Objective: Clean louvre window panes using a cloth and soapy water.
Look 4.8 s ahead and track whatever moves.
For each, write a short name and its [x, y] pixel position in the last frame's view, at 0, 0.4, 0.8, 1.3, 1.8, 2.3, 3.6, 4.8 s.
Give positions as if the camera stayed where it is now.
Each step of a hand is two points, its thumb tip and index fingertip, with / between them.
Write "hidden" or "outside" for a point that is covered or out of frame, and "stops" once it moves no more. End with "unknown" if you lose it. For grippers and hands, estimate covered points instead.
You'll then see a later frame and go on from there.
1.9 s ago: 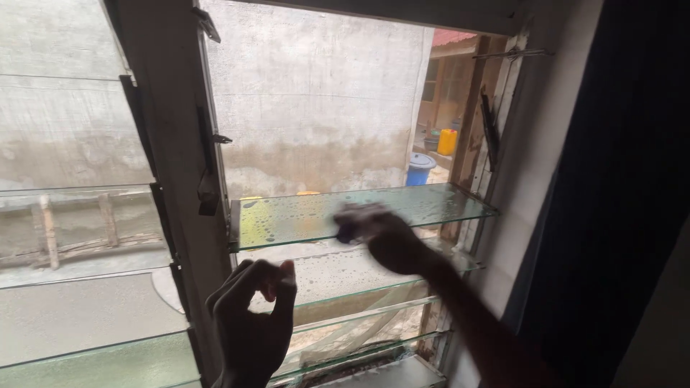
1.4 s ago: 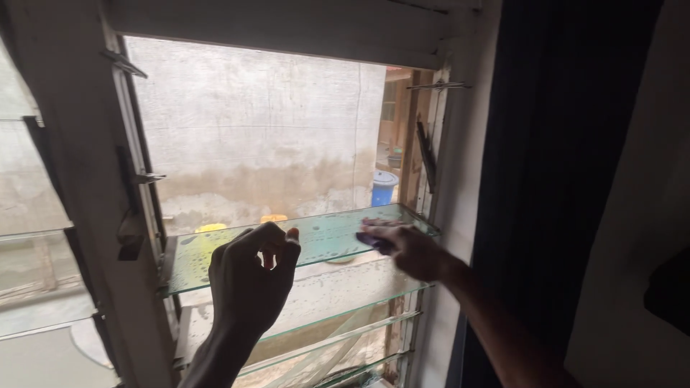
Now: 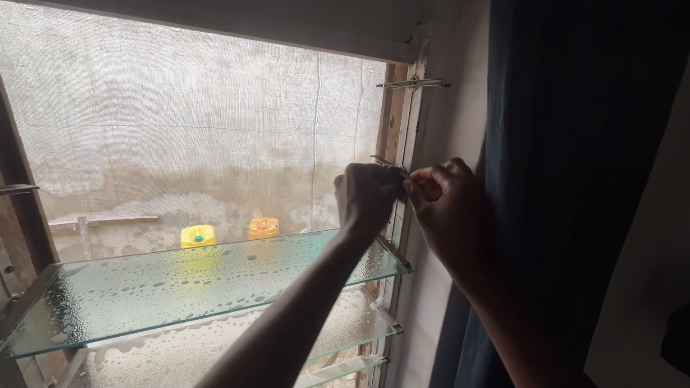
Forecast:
purple cloth: [397, 185] [408, 216] [420, 253] [363, 234] [128, 296] [337, 235] [262, 312] [320, 248]
left hand: [400, 173]/[400, 176] [406, 232]/[391, 241] [429, 239]/[422, 247] [273, 213]/[268, 210] [63, 287]/[75, 282] [108, 284]/[111, 278] [268, 283]/[263, 278] [127, 292]/[124, 261]
right hand: [407, 185]/[416, 183] [410, 187]/[413, 182] [437, 186]/[436, 183] [358, 231]/[364, 204] [112, 310]/[127, 294] [320, 252]/[328, 238] [348, 294]/[314, 313] [363, 250]/[334, 225]

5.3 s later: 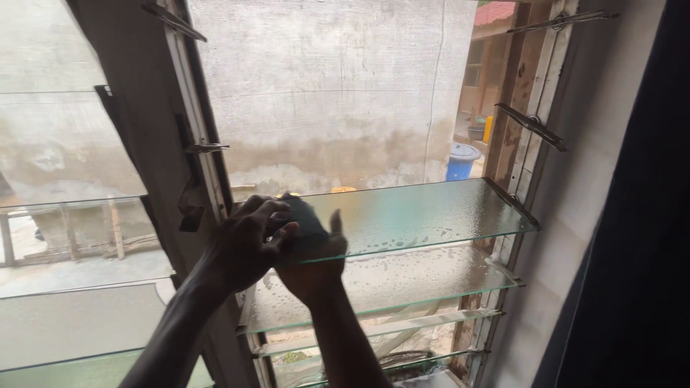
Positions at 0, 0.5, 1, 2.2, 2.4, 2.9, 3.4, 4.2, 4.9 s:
purple cloth: [302, 226] [273, 275] [422, 246] [334, 213] [318, 225] [373, 206] [358, 240] [492, 238] [291, 255]
left hand: [293, 227]/[282, 210] [277, 203]/[280, 212] [273, 208]/[276, 214] [271, 201]/[286, 174] [309, 178]/[326, 167] [278, 188]/[291, 187] [289, 203]/[286, 207] [295, 205]/[291, 204] [294, 195]/[292, 203]
right hand: [339, 213]/[286, 193] [312, 260]/[263, 232] [486, 249]/[433, 216] [275, 229]/[276, 197] [262, 252]/[263, 217] [332, 218]/[339, 215] [334, 262]/[331, 244] [543, 235]/[510, 208] [254, 263]/[259, 231]

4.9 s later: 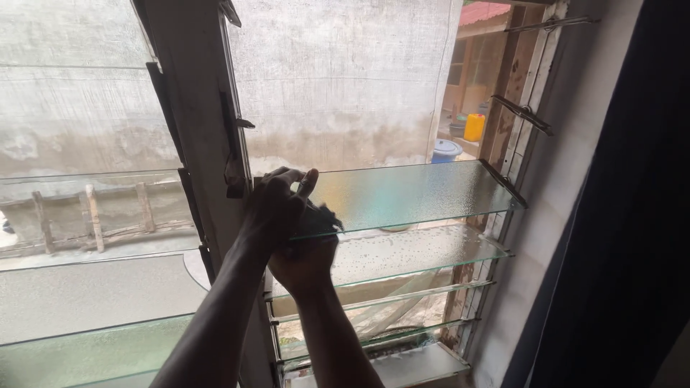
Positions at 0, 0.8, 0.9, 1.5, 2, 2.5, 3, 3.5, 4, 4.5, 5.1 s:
purple cloth: [313, 224] [314, 227] [291, 232] [372, 325] outside outside outside outside outside outside outside
left hand: [311, 172]/[305, 181] [290, 211]/[288, 212] [283, 229]/[286, 225] [316, 312]/[306, 306] outside outside outside outside outside outside outside
right hand: [282, 231]/[281, 204] [337, 212]/[322, 203] [307, 204]/[295, 200] [388, 281]/[341, 282] outside outside outside outside outside outside outside

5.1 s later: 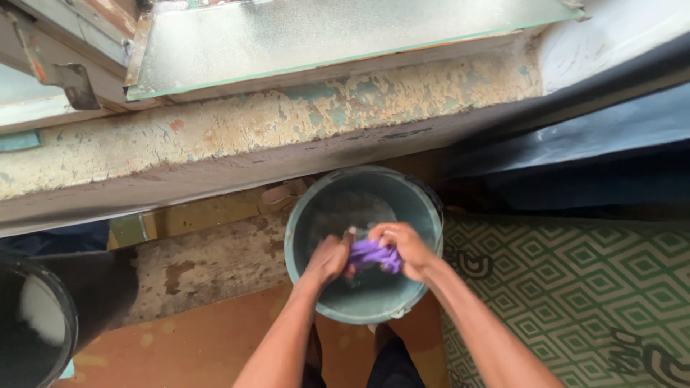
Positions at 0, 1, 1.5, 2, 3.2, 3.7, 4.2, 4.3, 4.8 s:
purple cloth: [373, 255] [367, 253] [366, 234] [371, 246] [394, 255] [376, 245] [362, 234] [361, 236] [369, 255]
left hand: [350, 227]/[347, 251] [359, 237]/[360, 229] [360, 218]/[350, 225] [367, 229]/[372, 227] [378, 255]/[393, 227] [369, 226]/[357, 235] [369, 240]/[371, 238] [372, 244]/[380, 248] [365, 268]/[363, 269]
right hand: [381, 234]/[374, 241] [375, 247]/[360, 266] [374, 236]/[374, 248] [374, 247]/[378, 256] [391, 238]/[400, 262] [387, 259]/[384, 254] [367, 204]/[374, 212] [365, 206]/[370, 210] [380, 261]/[373, 232]

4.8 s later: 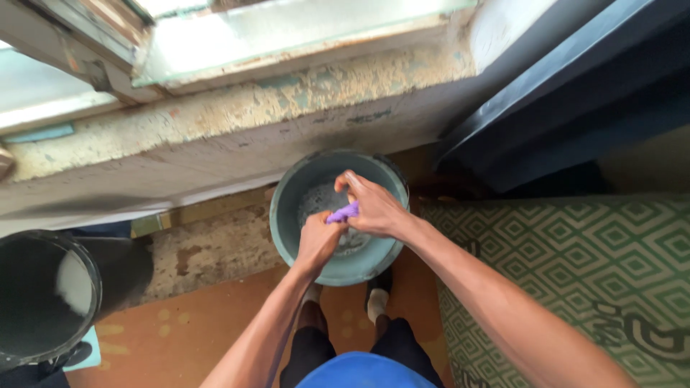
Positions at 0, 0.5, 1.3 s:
purple cloth: [343, 213] [351, 223] [335, 245]
left hand: [341, 226]/[341, 229] [343, 233]/[338, 227] [318, 218]/[335, 219]
right hand: [350, 216]/[344, 191] [355, 198]/[357, 193] [350, 254]/[353, 252]

